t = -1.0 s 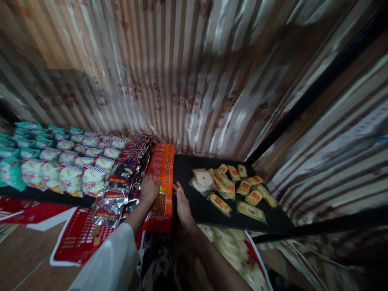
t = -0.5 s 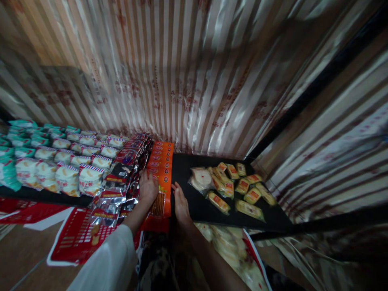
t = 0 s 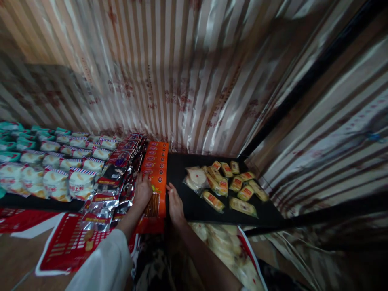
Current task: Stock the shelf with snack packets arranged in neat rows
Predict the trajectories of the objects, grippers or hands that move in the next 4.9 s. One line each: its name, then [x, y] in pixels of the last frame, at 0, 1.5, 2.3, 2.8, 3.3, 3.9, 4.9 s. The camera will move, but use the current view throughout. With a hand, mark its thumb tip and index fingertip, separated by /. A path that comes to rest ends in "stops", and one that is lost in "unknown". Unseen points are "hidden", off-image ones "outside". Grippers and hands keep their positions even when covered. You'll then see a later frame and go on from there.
round white cake packet with red label: [196, 177] [196, 179] [204, 171] [189, 160] [183, 152] [177, 152] [177, 153]
left hand: [148, 180]/[149, 172] [191, 180]/[192, 176] [196, 171]/[192, 171] [186, 168]/[183, 167] [182, 167]/[182, 163] [179, 164]/[179, 157] [188, 173]/[185, 170]
right hand: [172, 190]/[168, 184] [203, 187]/[196, 178] [213, 172]/[211, 172] [195, 164]/[196, 165] [185, 153]/[185, 154] [182, 154]/[182, 153] [199, 176]/[193, 175]

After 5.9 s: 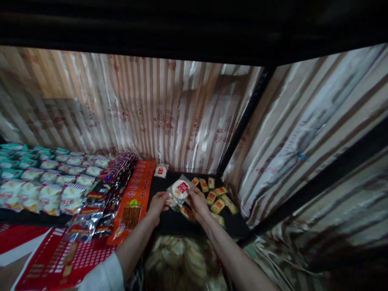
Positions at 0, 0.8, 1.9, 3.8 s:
round white cake packet with red label: [180, 189] [166, 194] [160, 174] [159, 176]
round white cake packet with red label: [172, 202] [172, 202] [172, 202] [164, 208]
left hand: [169, 193]/[169, 194] [161, 193]/[162, 191] [157, 184]/[160, 177] [160, 209]/[162, 204]

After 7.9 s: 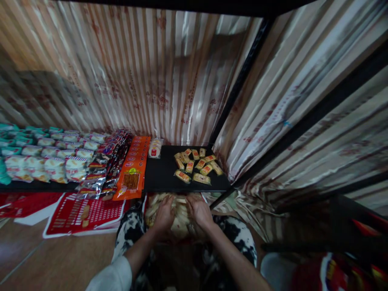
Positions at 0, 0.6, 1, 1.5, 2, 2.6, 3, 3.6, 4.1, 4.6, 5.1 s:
round white cake packet with red label: hidden [170, 195] [165, 187] [160, 181] [157, 162] [154, 154] stops
left hand: [172, 211]/[174, 197] [164, 198]/[166, 194] unknown
right hand: [188, 201]/[185, 203] [177, 194]/[175, 189] [173, 186]/[171, 187] [164, 179]/[161, 172] [160, 163]/[160, 163] [159, 156]/[159, 154] [159, 156]/[160, 154] [168, 177]/[165, 174] [186, 208]/[184, 201] [189, 211]/[185, 211] [194, 215]/[187, 207]

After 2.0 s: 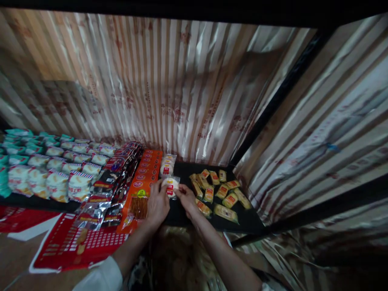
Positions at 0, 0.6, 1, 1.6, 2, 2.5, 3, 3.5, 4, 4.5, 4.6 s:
round white cake packet with red label: [170, 188] [166, 174] stops
round white cake packet with red label: hidden hidden hidden hidden hidden hidden hidden hidden [202, 261] [205, 256] [202, 251]
left hand: [165, 193]/[168, 185] [165, 189]/[167, 179] [164, 188]/[167, 180] [172, 226]/[178, 225] [187, 273]/[192, 265] [191, 275]/[194, 265] [188, 252]/[185, 240] [189, 254]/[190, 246] unknown
right hand: [174, 189]/[174, 187] [172, 176]/[171, 174] [171, 176]/[173, 174] [184, 209]/[180, 205] [205, 254]/[202, 242] [211, 261]/[204, 259] [217, 269]/[207, 254] [215, 276]/[204, 255] [210, 282]/[203, 264] [212, 257]/[208, 245] [209, 251]/[206, 243]

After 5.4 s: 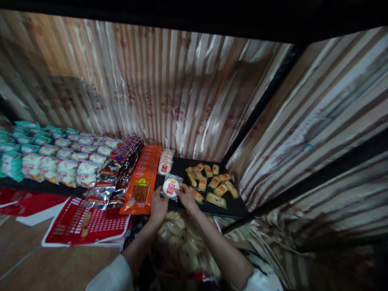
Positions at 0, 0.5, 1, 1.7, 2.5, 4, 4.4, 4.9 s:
round white cake packet with red label: [171, 188] [164, 173] [163, 173] [163, 174] [163, 174] [163, 174] [163, 174] hidden
round white cake packet with red label: hidden hidden hidden hidden hidden [193, 225] [176, 196] [164, 179]
left hand: [165, 196]/[163, 188] [164, 185]/[165, 177] [164, 185]/[165, 179] [182, 226]/[187, 227] [190, 232]/[195, 238] [188, 228]/[185, 226] [169, 205]/[166, 194] [164, 192]/[165, 182]
right hand: [175, 189]/[175, 188] [169, 175]/[169, 171] [168, 174]/[170, 171] [198, 227]/[195, 225] [201, 248]/[197, 233] [199, 231]/[197, 229] [179, 197]/[179, 195] [167, 181]/[167, 178]

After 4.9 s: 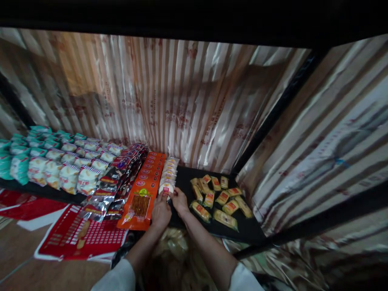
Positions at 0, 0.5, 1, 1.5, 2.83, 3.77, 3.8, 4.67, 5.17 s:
round white cake packet with red label: hidden hidden hidden hidden hidden [189, 290] [188, 290] [174, 246] [169, 224]
left hand: [165, 206]/[167, 194] [164, 204]/[166, 195] [195, 267]/[199, 260] [201, 290]/[201, 272] outside outside/[187, 283] outside/[185, 281] [172, 255]/[170, 252] [163, 223]/[165, 217]
right hand: [170, 193]/[169, 190] [171, 192]/[174, 189] [206, 272]/[200, 259] [207, 276]/[206, 256] [206, 284]/[203, 264] outside/[193, 274] outside/[192, 274] [183, 256]/[181, 251] [175, 227]/[176, 221]

